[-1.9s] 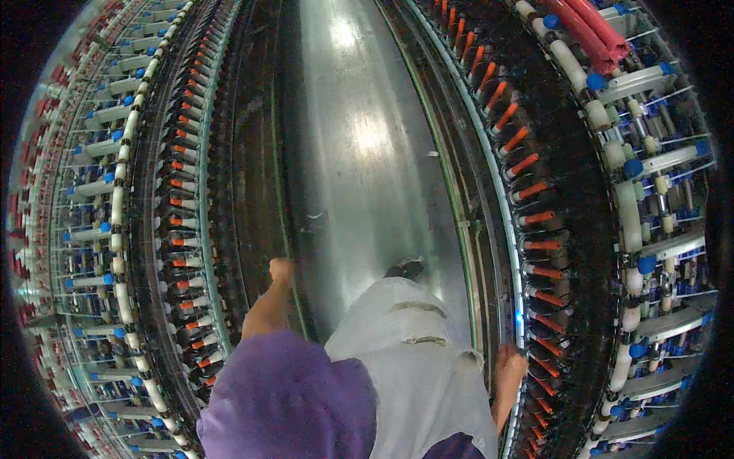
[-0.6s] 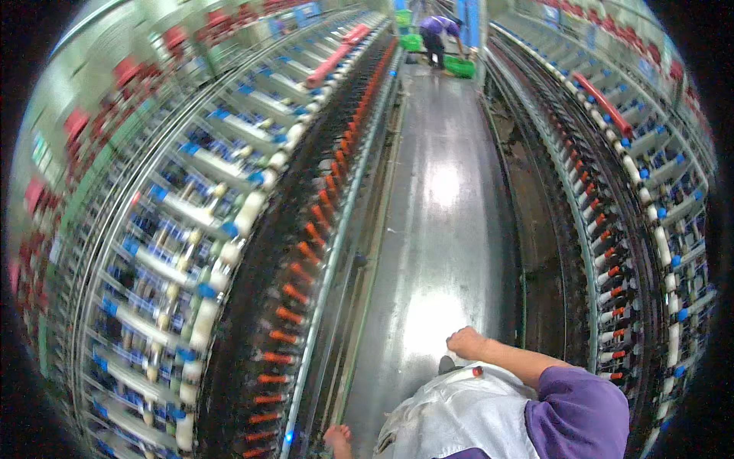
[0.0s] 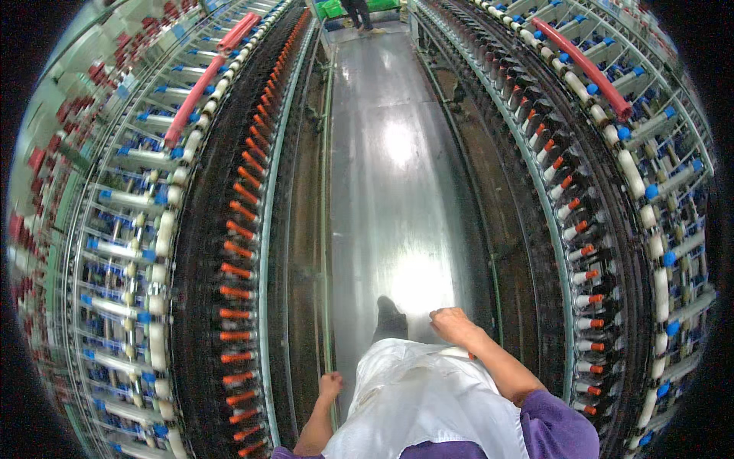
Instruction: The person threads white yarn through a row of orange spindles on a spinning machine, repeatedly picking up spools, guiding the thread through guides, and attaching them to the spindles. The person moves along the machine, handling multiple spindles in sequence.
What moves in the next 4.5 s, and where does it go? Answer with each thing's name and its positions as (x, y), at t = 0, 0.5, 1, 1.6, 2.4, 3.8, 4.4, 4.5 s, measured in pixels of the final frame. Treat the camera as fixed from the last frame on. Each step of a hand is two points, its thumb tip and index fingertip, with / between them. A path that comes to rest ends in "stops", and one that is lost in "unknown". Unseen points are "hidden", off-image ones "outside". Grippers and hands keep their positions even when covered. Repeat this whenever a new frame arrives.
white yarn bobbin with orange core: (471, 347) (471, 347) (471, 347) (471, 347) (471, 347) hidden (323, 26) (317, 25)
left hand: (340, 378)/(339, 376) (324, 225)/(327, 233) (388, 144)/(389, 143) (317, 85)/(316, 87) (224, 34)/(219, 35) (253, 36)/(251, 39) stops
right hand: (433, 326)/(437, 322) (476, 275)/(478, 280) (491, 237)/(493, 239) (373, 65)/(373, 66) (375, 52)/(376, 53) (341, 29)/(340, 30) (320, 2)/(320, 6) (319, 2)/(318, 8)

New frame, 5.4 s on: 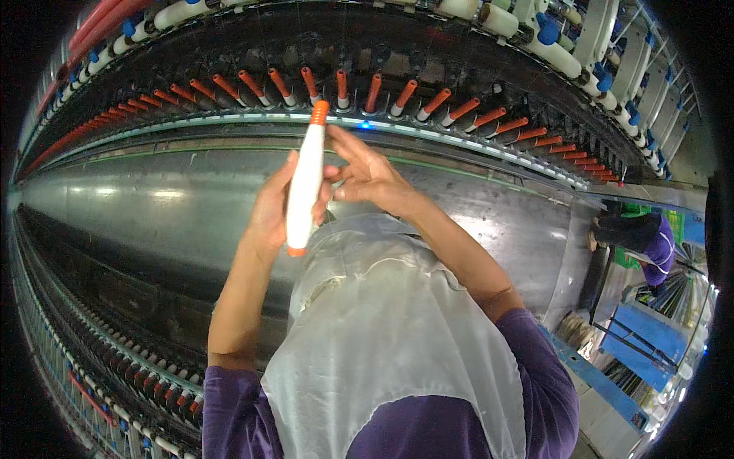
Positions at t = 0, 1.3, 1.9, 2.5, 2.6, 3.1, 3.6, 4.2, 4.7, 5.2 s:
white yarn bobbin with orange core: (306, 181) (528, 281) stops
left hand: (288, 149)/(332, 168) (313, 161)/(326, 153) (369, 141)/(371, 140) (370, 139)/(374, 135) (366, 137)/(370, 134) (353, 115)/(351, 119) (359, 102)/(368, 119) (370, 143)/(362, 112) (371, 135)/(365, 110) (414, 146)/(440, 146)
right hand: (338, 193)/(333, 125) (394, 181)/(393, 178) (462, 156)/(453, 154) (458, 178)/(453, 174) (454, 169)/(449, 166) (449, 145)/(445, 147) (444, 162)/(442, 157) (397, 151)/(390, 141) (385, 127)/(374, 117) (374, 117)/(370, 110)

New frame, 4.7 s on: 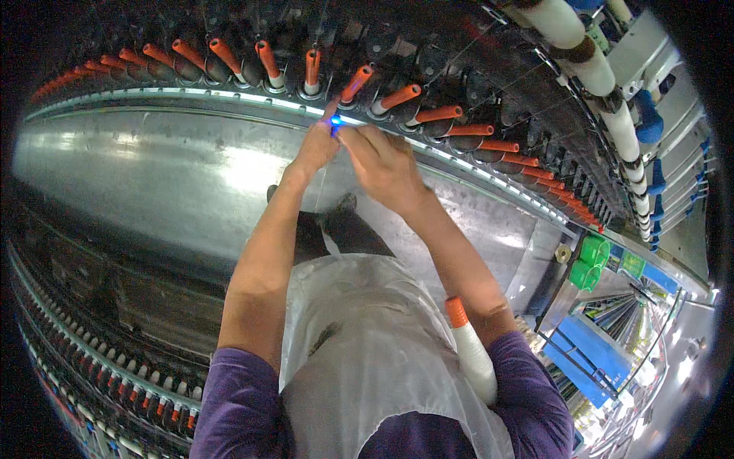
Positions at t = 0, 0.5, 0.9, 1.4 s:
left hand: (337, 128)/(336, 95) (398, 214)/(434, 210) (331, 48)/(355, 63) (362, 95)/(382, 109)
right hand: (358, 144)/(344, 129) (346, 118)/(341, 108) (353, 97)/(349, 88) (426, 3)/(421, 2)

